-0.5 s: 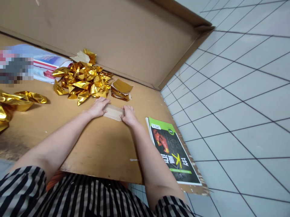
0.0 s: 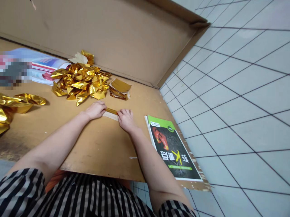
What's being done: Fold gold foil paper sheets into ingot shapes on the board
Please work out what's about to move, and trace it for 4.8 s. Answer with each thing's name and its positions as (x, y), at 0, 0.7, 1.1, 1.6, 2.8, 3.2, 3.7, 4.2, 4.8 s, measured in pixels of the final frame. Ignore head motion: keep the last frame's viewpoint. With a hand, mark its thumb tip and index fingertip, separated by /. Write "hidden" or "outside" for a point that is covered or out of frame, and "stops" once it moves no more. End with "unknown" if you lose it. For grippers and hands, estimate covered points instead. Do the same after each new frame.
left hand: (104, 110)/(105, 112) (115, 122)/(115, 112) (112, 121)/(110, 109) (110, 121)/(107, 110) (114, 122)/(112, 113) (117, 124)/(114, 113) (109, 120)/(106, 109) (106, 115)/(106, 108) (105, 112)/(106, 110)
right hand: (118, 116)/(115, 114) (113, 116)/(113, 109) (111, 117)/(113, 111) (115, 116)/(113, 112) (113, 117)/(115, 110) (113, 117)/(115, 111) (113, 117)/(114, 110) (113, 118)/(114, 111) (105, 123)/(111, 116)

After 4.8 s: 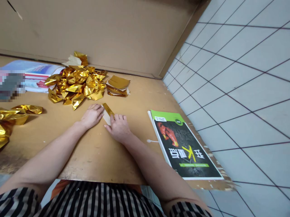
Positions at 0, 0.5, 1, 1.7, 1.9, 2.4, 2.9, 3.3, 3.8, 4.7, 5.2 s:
gold foil paper sheet with beige backing: (108, 115) (108, 116) (112, 113) (110, 109) (109, 109) (108, 108) (109, 108) stops
left hand: (103, 113)/(105, 110) (107, 118)/(109, 113) (108, 118)/(112, 111) (107, 117)/(108, 111) (108, 118)/(109, 111) (107, 119)/(110, 111) (105, 116)/(104, 109) (108, 118)/(109, 111) (107, 118)/(109, 111) (106, 116)/(106, 109) (103, 114)/(104, 111)
right hand: (104, 125)/(110, 117) (104, 124)/(105, 124) (111, 120)/(112, 114) (108, 117)/(110, 112) (107, 117)/(109, 112) (104, 119)/(107, 110) (109, 118)/(112, 111) (109, 118)/(111, 111) (104, 118)/(109, 110) (112, 117)/(116, 110) (114, 116)/(118, 110)

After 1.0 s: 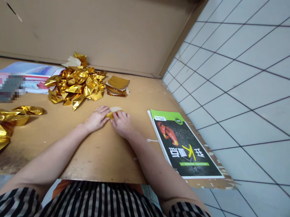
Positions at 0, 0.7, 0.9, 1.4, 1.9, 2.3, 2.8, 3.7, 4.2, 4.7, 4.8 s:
left hand: (108, 118)/(112, 111) (107, 117)/(108, 111) (108, 118)/(109, 112) (107, 119)/(109, 111) (105, 116)/(103, 109) (107, 118)/(109, 111) (107, 118)/(109, 111) (105, 116)/(106, 109) (103, 114)/(104, 112) (103, 114)/(103, 115) (103, 114)/(103, 115)
right hand: (111, 120)/(112, 114) (108, 117)/(110, 112) (106, 117)/(109, 113) (104, 119)/(107, 110) (109, 118)/(112, 111) (108, 118)/(110, 111) (104, 118)/(109, 110) (112, 117)/(116, 110) (114, 116)/(118, 110) (104, 119)/(107, 110) (108, 117)/(112, 109)

